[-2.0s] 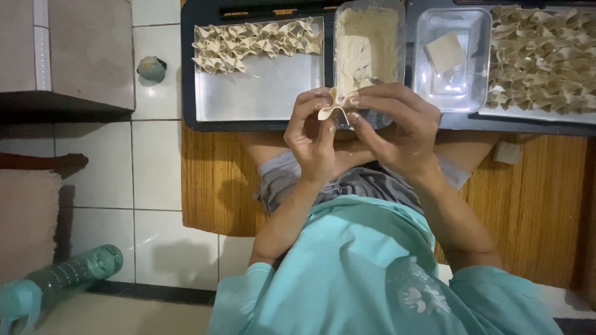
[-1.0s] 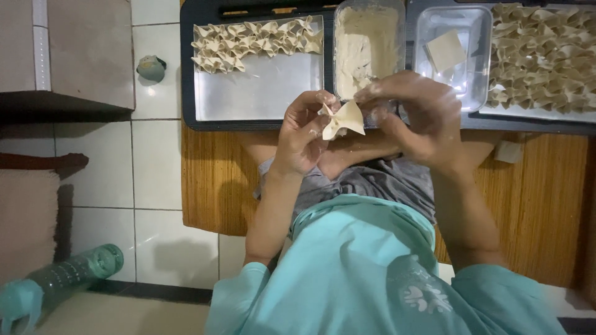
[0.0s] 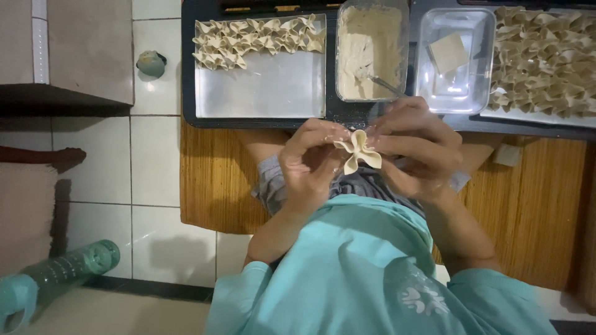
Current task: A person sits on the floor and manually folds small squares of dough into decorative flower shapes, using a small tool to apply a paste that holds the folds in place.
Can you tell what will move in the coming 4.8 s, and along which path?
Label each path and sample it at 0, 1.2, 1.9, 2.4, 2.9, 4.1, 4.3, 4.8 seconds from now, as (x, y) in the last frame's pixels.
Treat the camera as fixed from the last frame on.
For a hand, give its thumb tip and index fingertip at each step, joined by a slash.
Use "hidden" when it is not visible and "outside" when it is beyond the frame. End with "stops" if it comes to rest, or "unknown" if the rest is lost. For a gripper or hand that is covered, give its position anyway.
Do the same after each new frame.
folded dough flower: (358, 152) (355, 122) (360, 128) (347, 114) (349, 118) (253, 91) (246, 85) (241, 67)
left hand: (349, 147)/(342, 139) (352, 130)/(343, 126) (353, 133)/(320, 116) (339, 126)/(309, 113) (343, 126)/(315, 108) (238, 107)/(218, 98) (238, 102)/(218, 88) (245, 100)/(218, 79)
right hand: (370, 155)/(371, 148) (358, 143)/(367, 117) (364, 126)/(366, 119) (357, 125)/(368, 106) (350, 122)/(354, 111) (239, 94)/(237, 85) (233, 87)/(232, 78) (228, 65)/(227, 56)

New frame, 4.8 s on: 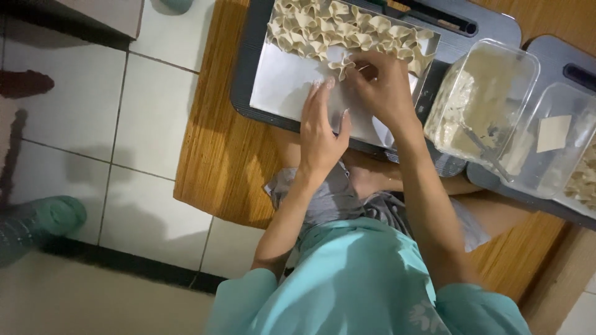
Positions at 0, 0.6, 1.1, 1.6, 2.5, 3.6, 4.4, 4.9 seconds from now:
folded dough flower: (342, 66) (337, 54) (351, 59) stops
flat dough square: (553, 133) (553, 133) (553, 133) (553, 133) (555, 129) (551, 148) (471, 148) (420, 128)
left hand: (347, 113)/(330, 83) (350, 119)/(336, 82) (359, 116)/(345, 84) (437, 193)/(448, 177) (426, 184)/(431, 165) (496, 168)/(505, 155) (479, 167)/(478, 147) (437, 142)/(433, 124)
right hand: (351, 72)/(351, 59) (350, 68)/(352, 40) (373, 93)/(377, 69) (566, 157)/(580, 151) (552, 153)/(582, 149) (594, 176)/outside (524, 183)/(536, 180) (527, 187)/(546, 178)

